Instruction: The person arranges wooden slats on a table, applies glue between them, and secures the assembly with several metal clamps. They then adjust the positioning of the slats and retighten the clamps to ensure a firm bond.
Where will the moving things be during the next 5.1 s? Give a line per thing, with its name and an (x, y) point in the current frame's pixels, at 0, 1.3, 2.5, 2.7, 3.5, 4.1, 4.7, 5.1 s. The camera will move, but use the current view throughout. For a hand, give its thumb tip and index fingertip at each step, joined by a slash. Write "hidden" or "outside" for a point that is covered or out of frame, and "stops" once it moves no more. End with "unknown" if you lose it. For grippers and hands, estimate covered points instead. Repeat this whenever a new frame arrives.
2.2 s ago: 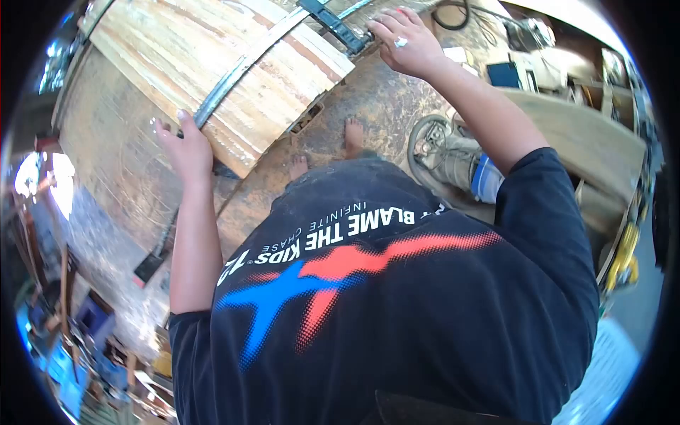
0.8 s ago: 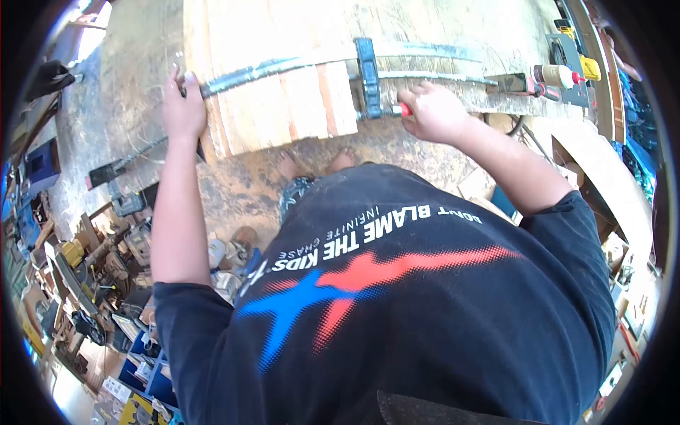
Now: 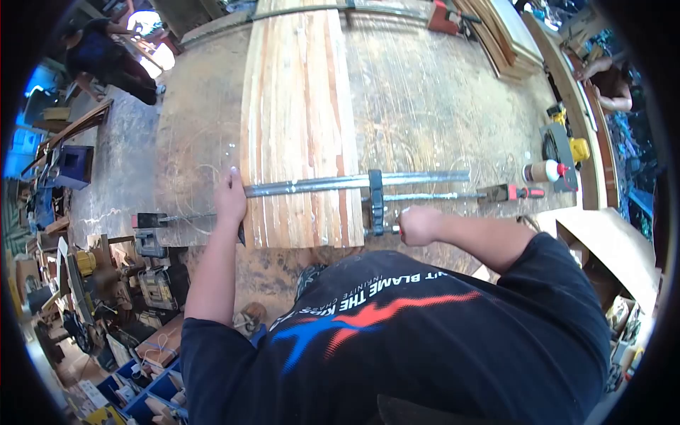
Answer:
blue-jawed bar clamp with red handle: (345, 182) (319, 187) stops
left hand: (234, 169)/(236, 174) (92, 279)/(97, 256) (84, 225)/(94, 215) (88, 206)/(97, 197) (126, 111)/(139, 112) (169, 157)/(169, 159) (174, 150)/(174, 156) (176, 152)/(176, 158)
right hand: (410, 235)/(412, 234) (93, 288)/(98, 262) (90, 213)/(102, 207) (89, 207)/(97, 194) (114, 141)/(115, 126) (201, 160)/(204, 163) (225, 152)/(237, 152) (215, 153)/(225, 154)

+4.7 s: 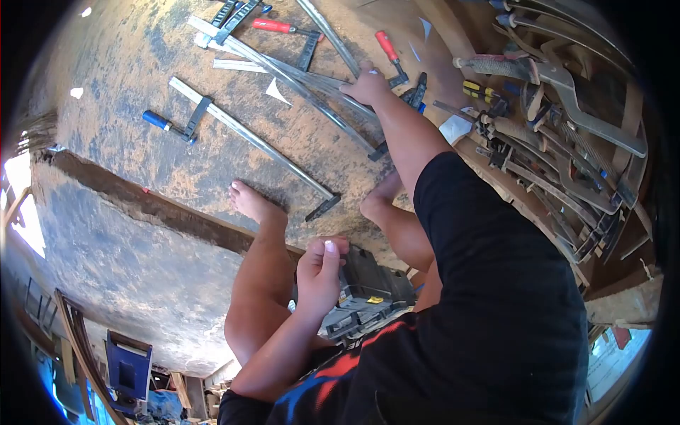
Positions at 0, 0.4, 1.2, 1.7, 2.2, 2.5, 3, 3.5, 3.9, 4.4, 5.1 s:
black-jawed bar clamp with red handle: (329, 37) (299, 57) outside hidden hidden hidden hidden hidden hidden hidden hidden
left hand: (331, 241)/(345, 245) (334, 235)/(352, 240) (335, 352)/(362, 293) unknown
right hand: (344, 88)/(367, 67) (324, 110)/(340, 94) outside unknown

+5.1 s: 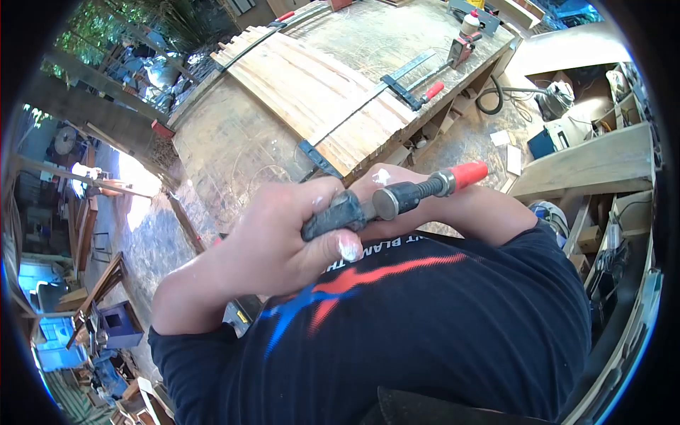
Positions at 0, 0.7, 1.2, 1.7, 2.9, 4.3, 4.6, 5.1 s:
black-jawed bar clamp with red handle: (367, 210) (370, 180) (409, 204) (416, 208) (464, 199) (406, 172) (405, 141) (434, 109)
left hand: (371, 252)/(331, 229) (384, 185)/(334, 192) (435, 221)/(377, 198) (441, 233)/(386, 216) (468, 205)/(449, 182) (382, 155)/(371, 162) (345, 117)/(341, 142) (377, 97)/(367, 117)
right hand: (351, 243)/(332, 226) (364, 212)/(357, 197) (386, 234)/(371, 213) (412, 228)/(401, 215) (455, 207)/(450, 193) (405, 190)/(411, 176) (398, 164)/(411, 131) (405, 178)/(409, 169)

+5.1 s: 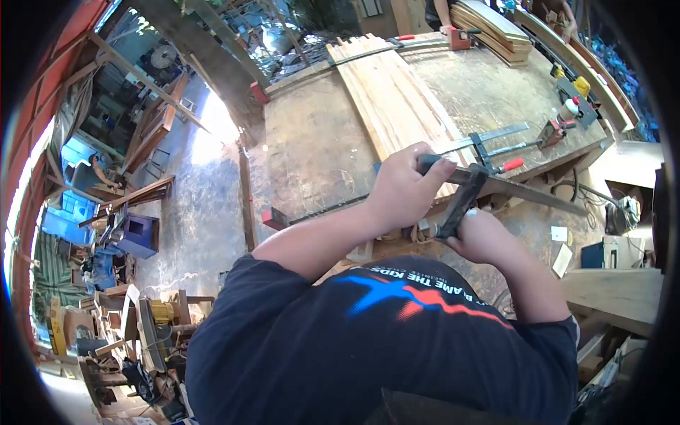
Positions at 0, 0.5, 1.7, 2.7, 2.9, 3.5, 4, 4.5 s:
black-jawed bar clamp with red handle: (494, 184) (510, 162) (400, 191) (563, 57) (572, 48) (563, 44) (562, 39) (559, 44)
left hand: (446, 155)/(431, 168) (427, 129)/(427, 140) (355, 175)/(364, 136) unknown
right hand: (446, 234)/(454, 228) (456, 225)/(462, 209) (437, 222)/(439, 216) unknown

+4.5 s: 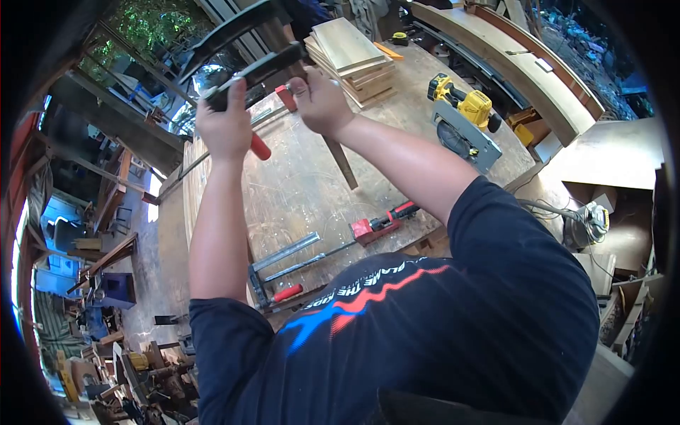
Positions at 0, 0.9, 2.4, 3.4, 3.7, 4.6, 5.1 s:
black-jawed bar clamp with red handle: (317, 115) (176, 197) (205, 350) (185, 294) (202, 287) (226, 246) (226, 246)
left hand: (240, 81)/(234, 91) (93, 327)/(114, 322) (166, 395)/(170, 395) (149, 342)/(151, 341) (170, 367)/(173, 369) (169, 292)/(172, 292) (182, 298)/(186, 298)
right hand: (291, 81)/(296, 79) (247, 213)/(271, 212) (170, 365)/(177, 363) (144, 311)/(148, 313) (158, 293)/(159, 299) (194, 283)/(198, 283) (224, 277)/(230, 279)

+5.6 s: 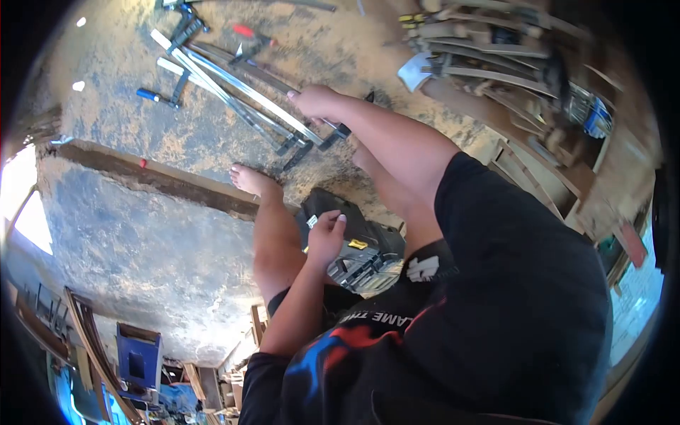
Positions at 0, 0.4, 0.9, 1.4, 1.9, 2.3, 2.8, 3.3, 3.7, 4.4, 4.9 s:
bar clamp with red handle and red pad: (266, 76) outside (581, 419) hidden hidden hidden hidden hidden hidden hidden hidden
left hand: (342, 217)/(338, 213) (348, 313)/(359, 294) (541, 407)/(562, 389) (619, 359)/(622, 339) unknown
right hand: (290, 94)/(307, 116) (460, 337)/(463, 295) unknown

